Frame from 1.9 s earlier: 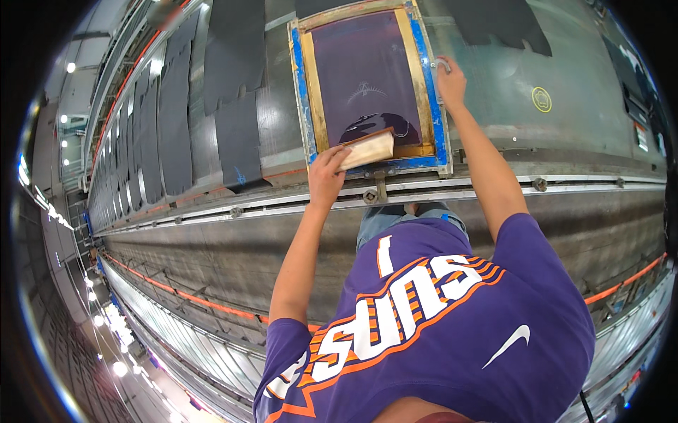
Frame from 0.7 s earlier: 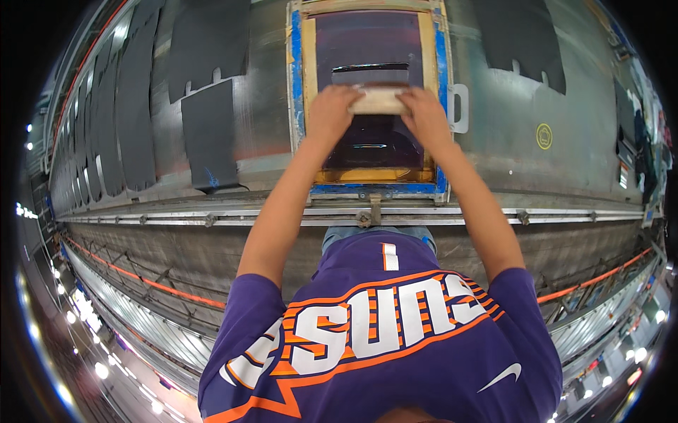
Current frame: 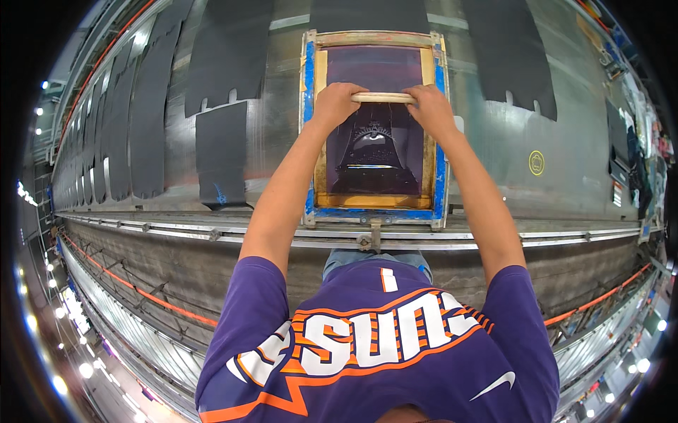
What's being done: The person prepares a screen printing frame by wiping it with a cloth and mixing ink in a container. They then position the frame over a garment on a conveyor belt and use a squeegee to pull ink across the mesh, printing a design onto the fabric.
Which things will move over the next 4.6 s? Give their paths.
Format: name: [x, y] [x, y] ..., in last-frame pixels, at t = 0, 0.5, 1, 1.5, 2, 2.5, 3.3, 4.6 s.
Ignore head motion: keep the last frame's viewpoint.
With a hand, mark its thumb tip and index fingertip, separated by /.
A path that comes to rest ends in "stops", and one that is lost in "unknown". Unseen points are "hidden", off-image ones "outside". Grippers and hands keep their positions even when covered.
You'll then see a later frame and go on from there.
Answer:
wooden screen printing frame with blue tape: [375, 125] [375, 125] [373, 126] [241, 132] [228, 137] [221, 143] [221, 143] [180, 149]
wooden squeegee: [382, 98] [378, 191] [383, 195] [256, 195] [229, 187] [219, 121] [233, 112] [191, 196]
left hand: [356, 109]/[366, 98] [353, 197]/[364, 185] [361, 207]/[370, 189] [240, 212]/[243, 193] [214, 196]/[218, 183] [209, 132]/[215, 121] [217, 121]/[223, 111] [186, 208]/[184, 193]
right hand: [411, 109]/[406, 95] [411, 193]/[412, 178] [453, 105]/[454, 102] [320, 111]/[325, 105] [283, 120]/[288, 112] [231, 119]/[234, 102] [248, 114]/[247, 102] [224, 115]/[227, 112]

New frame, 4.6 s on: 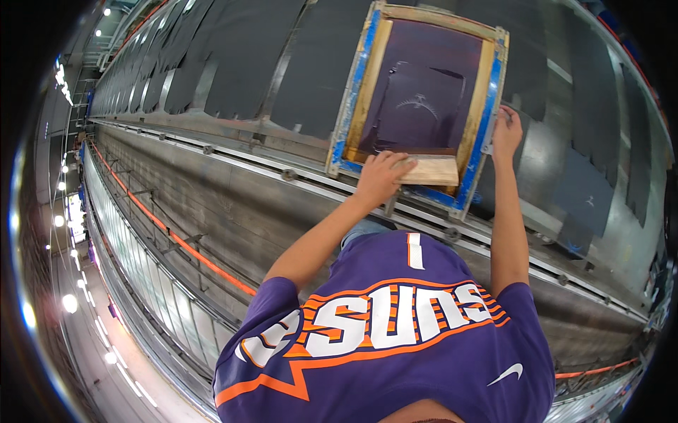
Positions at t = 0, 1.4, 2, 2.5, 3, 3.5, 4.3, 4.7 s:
wooden screen printing frame with blue tape: [421, 103] [338, 86] [338, 86] [338, 86] [308, 77] [263, 79] [256, 81] [256, 81]
wooden squeegee: [422, 170] [345, 92] [355, 66] [329, 132] [293, 129] [240, 120] [248, 90] [252, 65]
left hand: [396, 180]/[415, 161] [322, 93]/[334, 83] [330, 69]/[341, 63] [309, 135]/[320, 124] [275, 139]/[281, 123] [229, 125]/[235, 116] [234, 93]/[242, 85] [241, 72]/[245, 64]
right hand: [503, 109]/[501, 107] [367, 104]/[365, 91] [377, 77]/[375, 66] [401, 109]/[411, 102] [378, 67]/[384, 66] [300, 66]/[305, 65] [261, 95]/[260, 85] [262, 68]/[264, 62]

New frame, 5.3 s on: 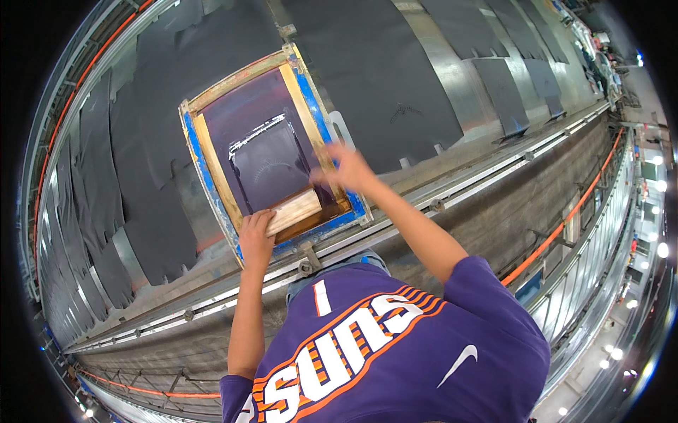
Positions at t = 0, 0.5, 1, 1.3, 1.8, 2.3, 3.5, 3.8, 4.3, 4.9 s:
wooden screen printing frame with blue tape: [270, 157] [252, 166] [171, 213] [179, 209] [175, 217] [175, 217] [162, 225] [127, 251] [123, 256] [123, 260]
wooden squeegee: [289, 214] [278, 228] [185, 265] [189, 262] [154, 208] [177, 253] [176, 275] [143, 287] [136, 294] [122, 260]
left hand: [267, 231]/[273, 213] [262, 250]/[258, 229] [180, 282]/[176, 267] [182, 276]/[181, 262] [150, 224]/[152, 210] [166, 259]/[166, 247] [175, 286]/[167, 273] [143, 301]/[136, 291] [135, 305]/[129, 294] [118, 268]/[116, 259]
right hand: [321, 170]/[324, 149] [313, 106]/[312, 103] [205, 174]/[206, 171] [205, 176]/[209, 170] [160, 203]/[157, 184] [192, 247]/[181, 236] [181, 171]/[188, 164] [136, 224]/[140, 218] [133, 234]/[135, 230] [117, 253]/[115, 240]

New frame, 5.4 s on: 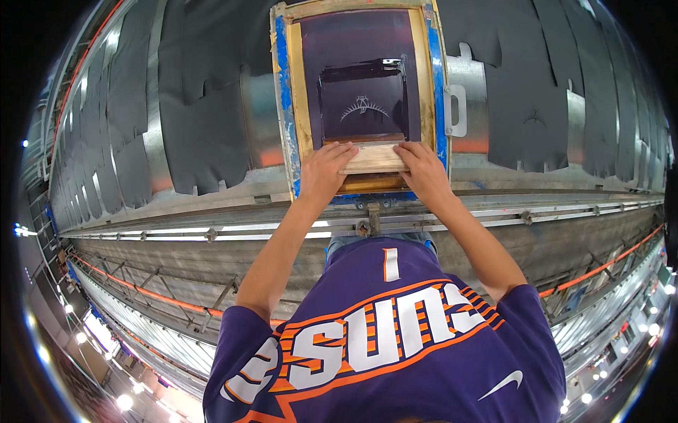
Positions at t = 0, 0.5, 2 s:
wooden screen printing frame with blue tape: [361, 102] [361, 102] [209, 133]
wooden squeegee: [373, 159] [375, 114] [226, 190]
left hand: [341, 161]/[354, 145] [342, 122]/[351, 105] [212, 203]/[214, 188]
right hand: [404, 164]/[397, 144] [408, 121]/[401, 104] [277, 97]/[281, 93]

